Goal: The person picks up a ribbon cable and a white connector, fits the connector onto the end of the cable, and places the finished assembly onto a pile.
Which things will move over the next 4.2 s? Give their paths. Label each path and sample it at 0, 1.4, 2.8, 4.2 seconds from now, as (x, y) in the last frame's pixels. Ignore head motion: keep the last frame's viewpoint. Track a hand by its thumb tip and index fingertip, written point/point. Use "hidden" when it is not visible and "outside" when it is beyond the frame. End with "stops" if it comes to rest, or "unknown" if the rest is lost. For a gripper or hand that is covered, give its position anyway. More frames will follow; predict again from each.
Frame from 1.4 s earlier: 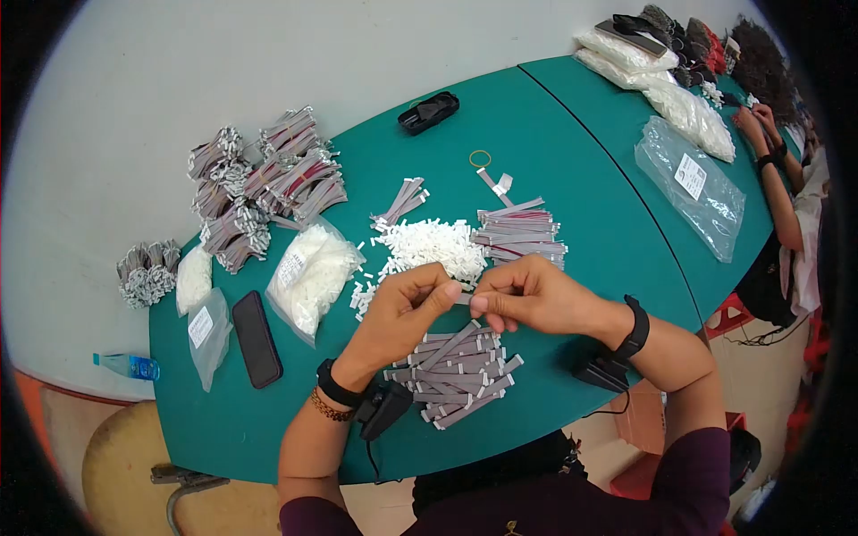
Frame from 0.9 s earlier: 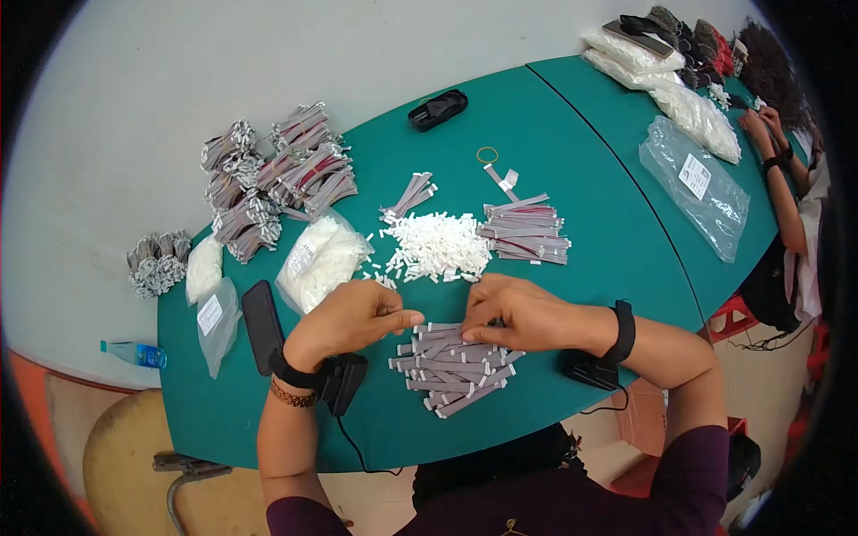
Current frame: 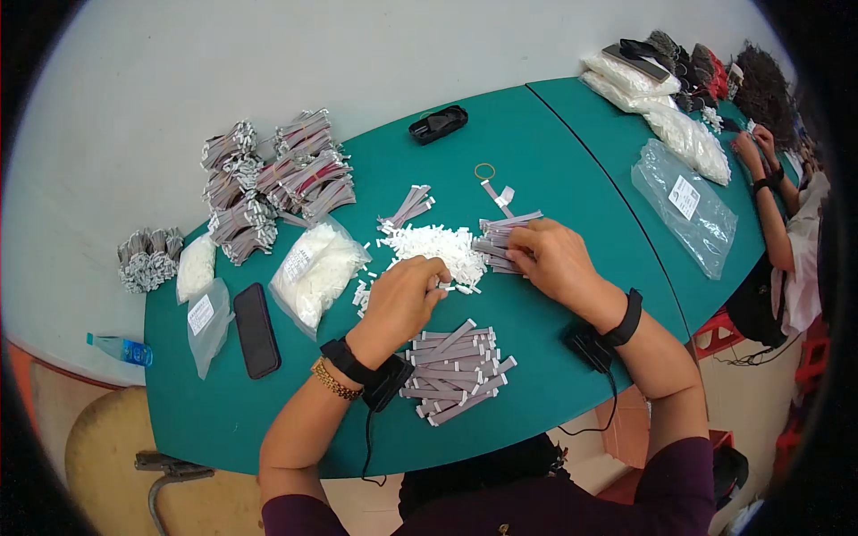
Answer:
grey ribbon cable: (507, 248) (461, 291) (451, 284) (447, 281)
small white plastic connector: (444, 284) (439, 267) (430, 269) (433, 271)
left hand: (442, 293)/(441, 280) (437, 274)/(438, 267) (428, 274)/(429, 275) (425, 272)/(433, 269)
right hand: (517, 253)/(518, 247) (466, 293)/(467, 295) (446, 285)/(450, 272) (446, 273)/(440, 277)

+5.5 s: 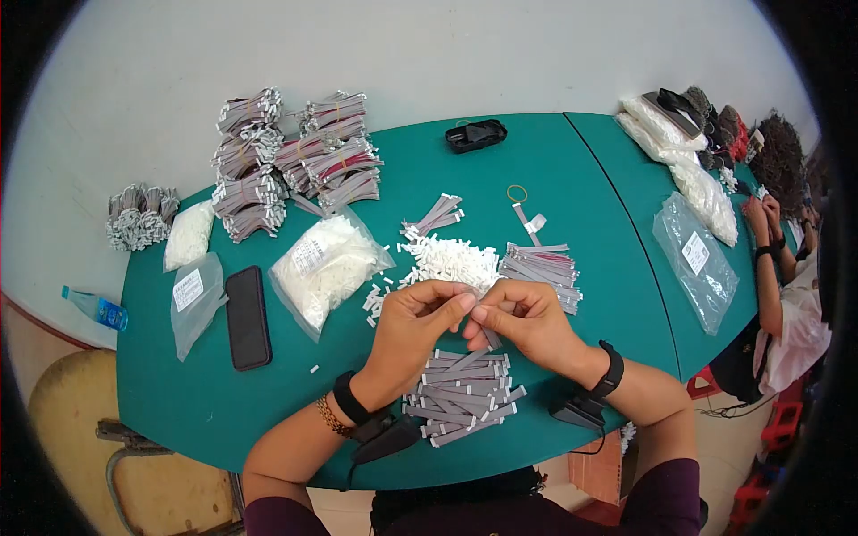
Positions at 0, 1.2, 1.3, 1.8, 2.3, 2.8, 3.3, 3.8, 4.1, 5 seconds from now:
grey ribbon cable: (485, 323) (483, 314) (483, 313) (484, 315) (483, 307) (483, 303) (483, 304) (483, 310) stops
small white plastic connector: (476, 297) (475, 299) (477, 299) (476, 300) (461, 288) (467, 295) (474, 301) (466, 302) (470, 305) (472, 311)
left hand: (469, 300)/(473, 296) (469, 303)/(470, 301) (471, 303)/(476, 301) (470, 302)/(474, 294) (455, 291)/(471, 278) (459, 297)/(467, 285) (464, 305)/(470, 295) (457, 300)/(468, 292) (463, 302)/(471, 299) (465, 306)/(478, 301)

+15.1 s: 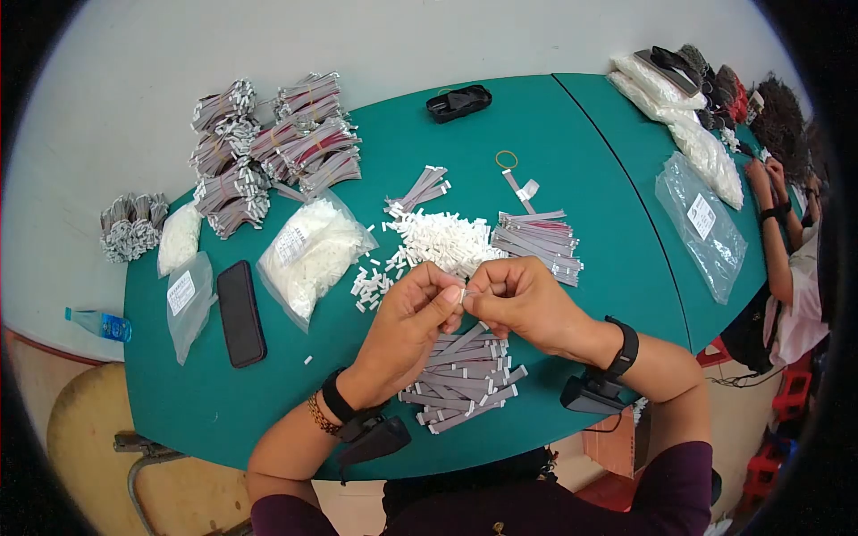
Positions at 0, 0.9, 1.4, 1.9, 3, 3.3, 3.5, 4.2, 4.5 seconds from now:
grey ribbon cable: (473, 295) (473, 295) (488, 284) (475, 275) (476, 297) stops
small white plastic connector: (463, 293) (461, 294) (444, 272) hidden (464, 281) stops
left hand: (458, 290)/(459, 291) (456, 289)/(455, 289) (432, 263)/(443, 265) (436, 266)/(447, 265) (455, 285)/(458, 276) stops
right hand: (470, 303)/(474, 311) (472, 298)/(475, 312) (479, 271)/(468, 283) (479, 272)/(470, 291) (469, 290)/(458, 308) (471, 293)/(459, 306) (472, 295)/(460, 310) (468, 293)/(457, 299) (474, 293)/(463, 301)

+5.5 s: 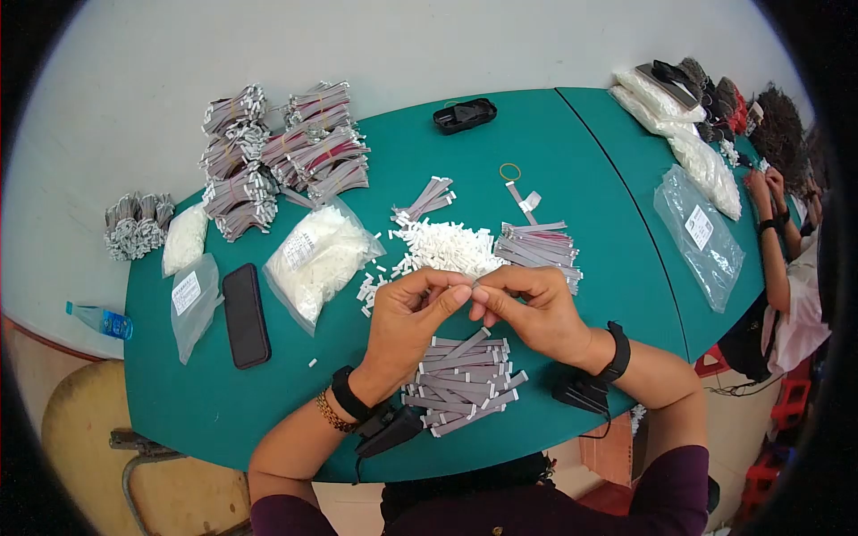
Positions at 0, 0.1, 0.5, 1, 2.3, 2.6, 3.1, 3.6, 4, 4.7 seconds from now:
small white plastic connector: (472, 287) (472, 288) (470, 289) (458, 276) (433, 270) (432, 274) (447, 280) (451, 282) (454, 278) (462, 286)
left hand: (465, 295)/(468, 284) (465, 295)/(468, 284) (467, 293)/(470, 287) (456, 282)/(468, 271) (433, 267)/(446, 253) (432, 275)/(441, 244) (457, 284)/(457, 261) (452, 282)/(447, 268) (446, 279)/(457, 270) (452, 289)/(469, 278)

